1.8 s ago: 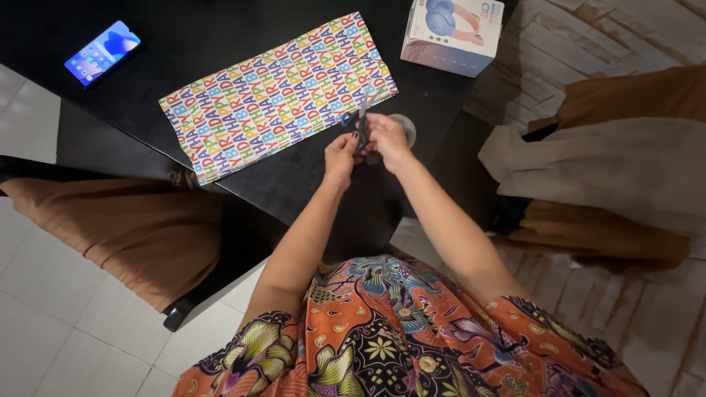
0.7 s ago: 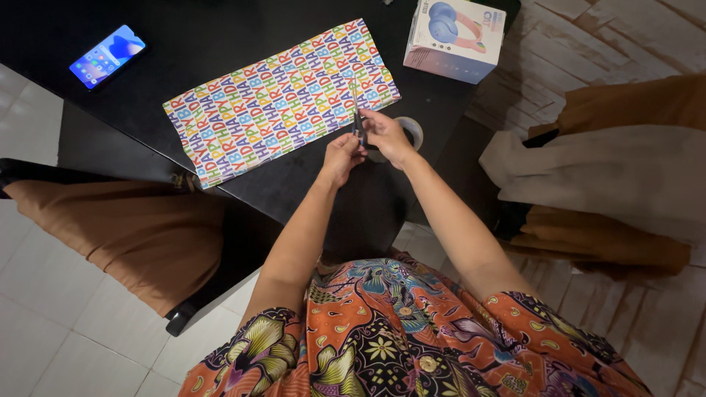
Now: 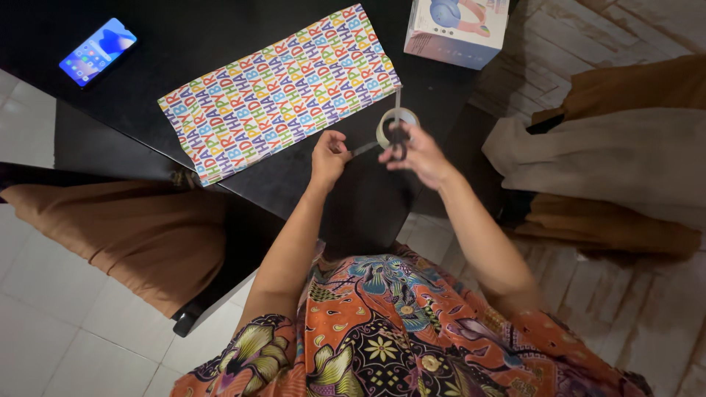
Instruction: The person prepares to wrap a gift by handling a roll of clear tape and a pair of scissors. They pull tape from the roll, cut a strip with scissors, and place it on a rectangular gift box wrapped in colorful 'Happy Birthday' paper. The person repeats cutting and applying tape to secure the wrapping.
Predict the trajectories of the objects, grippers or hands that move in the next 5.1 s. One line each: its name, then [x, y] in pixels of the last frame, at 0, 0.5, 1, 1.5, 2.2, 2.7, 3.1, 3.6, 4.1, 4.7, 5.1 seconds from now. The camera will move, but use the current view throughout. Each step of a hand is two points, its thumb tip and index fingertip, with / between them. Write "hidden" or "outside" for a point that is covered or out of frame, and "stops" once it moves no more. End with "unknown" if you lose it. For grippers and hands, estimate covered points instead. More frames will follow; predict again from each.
black and blue handled scissors: [397, 124] [379, 188] [368, 177] [366, 175] [436, 110] [426, 129] [432, 119] [432, 128] stops
left hand: [349, 155]/[343, 141] [348, 152]/[348, 143] [343, 152]/[338, 139] [344, 154]/[337, 139] [375, 30]/[378, 25] [395, 10]/[397, 2] outside outside outside outside outside
right hand: [395, 150]/[392, 130] [383, 193]/[378, 200] [367, 182]/[365, 189] [364, 183]/[363, 187] [439, 122]/[431, 120] [429, 141]/[423, 139] [436, 131]/[428, 130] [437, 138]/[429, 138] [438, 139]/[432, 138] [443, 139]/[436, 139] [437, 139]/[430, 138]

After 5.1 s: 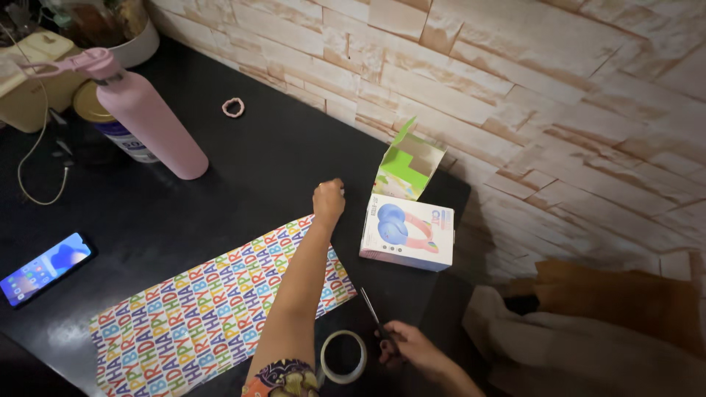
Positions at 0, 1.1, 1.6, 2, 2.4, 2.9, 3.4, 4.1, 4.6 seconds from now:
black and blue handled scissors: [379, 325] [378, 327] [363, 279] [321, 300] [312, 327] [294, 271] [285, 270] [298, 288] [342, 331]
small scrap of clear tape: hidden hidden hidden [343, 271] [349, 303] hidden hidden hidden hidden
left hand: [339, 190]/[342, 186] [338, 189]/[333, 172] [355, 256]/[360, 246] [308, 269]/[319, 289] [305, 289]/[313, 314] [279, 246]/[289, 260] [270, 249]/[279, 261] [271, 263]/[290, 257] [301, 367]/[290, 343]
right hand: [383, 342]/[378, 335] [382, 342]/[376, 336] [365, 300]/[378, 285] [368, 310]/[365, 301] [355, 302]/[354, 296] [346, 214]/[345, 213] [339, 177]/[339, 177] [320, 295]/[316, 281] [344, 358]/[345, 332]

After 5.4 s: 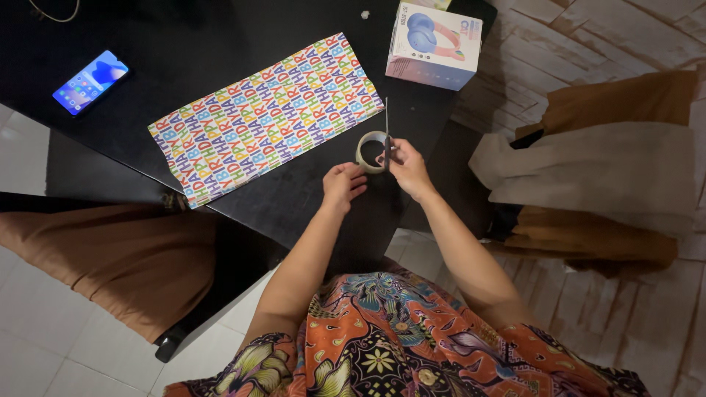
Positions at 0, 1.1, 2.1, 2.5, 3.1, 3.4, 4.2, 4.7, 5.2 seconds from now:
black and blue handled scissors: [387, 138] [361, 154] [368, 145] [363, 142] [371, 139] [372, 140] [365, 138] stops
left hand: [357, 166]/[354, 165] [354, 171]/[354, 168] [358, 164]/[350, 145] [353, 165]/[350, 158] [360, 159]/[359, 154] [358, 156]/[358, 154] [343, 158]/[348, 150] [338, 153]/[339, 148] [337, 157]/[336, 144]
right hand: [382, 158]/[385, 144] [368, 171]/[371, 154] [376, 165]/[375, 151] [369, 166]/[371, 153] [382, 164]/[383, 149] [379, 165]/[381, 148] [375, 161]/[377, 144] stops

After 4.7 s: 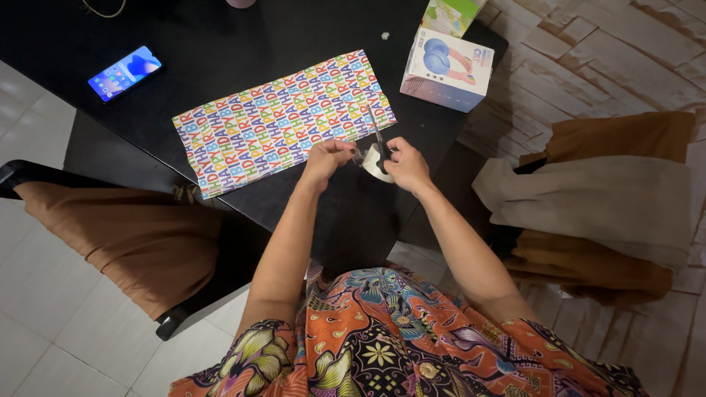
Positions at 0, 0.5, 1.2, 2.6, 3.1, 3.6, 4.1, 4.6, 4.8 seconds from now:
black and blue handled scissors: [379, 140] [379, 139] [379, 139] [381, 176] [372, 155] [390, 135] [372, 133] [377, 121] [367, 177]
roll of clear tape: [378, 162] [378, 163] [378, 163] [377, 158] [371, 154] [367, 170] [366, 162] [356, 154] [371, 149]
left hand: [351, 153]/[352, 148] [349, 156]/[350, 144] [345, 162]/[344, 155] [337, 170]/[339, 170] [340, 161]/[342, 161] [328, 144]/[337, 145] [321, 155]/[332, 153] stops
right hand: [386, 164]/[387, 149] [384, 164]/[386, 151] [387, 164]/[386, 151] [376, 191]/[375, 180] [381, 171]/[380, 153] [382, 151]/[384, 141] [381, 143]/[370, 133] [373, 146]/[379, 129] [368, 182]/[362, 189]

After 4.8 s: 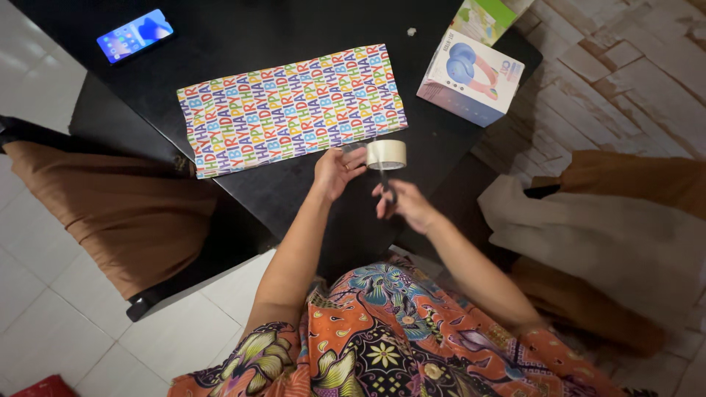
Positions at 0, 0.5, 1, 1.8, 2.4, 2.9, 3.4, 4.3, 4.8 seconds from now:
black and blue handled scissors: [385, 182] [379, 197] [380, 184] [380, 182] [380, 181] [378, 176] [399, 131] [375, 146] [379, 147]
cut strip of clear tape: hidden hidden hidden hidden hidden hidden [357, 161] [354, 177] [358, 180]
left hand: [339, 149]/[349, 152] [347, 149]/[354, 150] [351, 150]/[358, 150] [350, 152]/[358, 151] [350, 152]/[357, 152] [349, 153]/[357, 153] [342, 152]/[354, 156] [335, 169]/[326, 157] [340, 174]/[349, 170]
right hand: [386, 187]/[378, 193] [384, 200]/[371, 210] [386, 185]/[371, 194] [382, 184]/[372, 192] [379, 187]/[371, 191] [378, 183]/[369, 188] [380, 154]/[387, 139] [368, 175]/[370, 161] [372, 178]/[373, 165]

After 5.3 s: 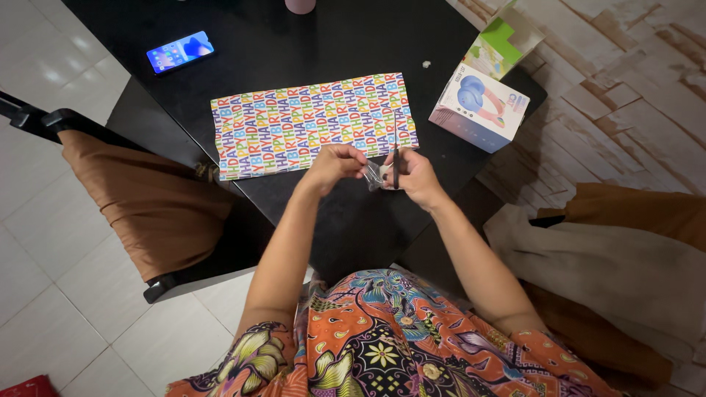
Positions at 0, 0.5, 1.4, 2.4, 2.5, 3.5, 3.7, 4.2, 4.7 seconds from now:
black and blue handled scissors: [396, 154] [400, 153] [400, 147] [411, 141] [411, 141] [399, 148] [404, 140] [399, 150] [399, 147]
cut strip of clear tape: [373, 175] [376, 174] [377, 165] [378, 174] [379, 174] [386, 194] [385, 198] [386, 190] [389, 199]
left hand: [361, 163]/[364, 161] [361, 170]/[368, 162] [365, 157]/[368, 146] [375, 176]/[368, 150] [376, 176]/[370, 153] [377, 191]/[379, 167] [379, 196]/[381, 179] [378, 186]/[378, 170] [378, 199]/[386, 194]
right hand: [386, 176]/[387, 164] [389, 177]/[390, 164] [389, 165]/[391, 155] [392, 160]/[398, 148] [394, 161]/[400, 149] [396, 180]/[394, 159] [397, 172]/[397, 149] [390, 177]/[388, 161] [395, 181]/[392, 156]

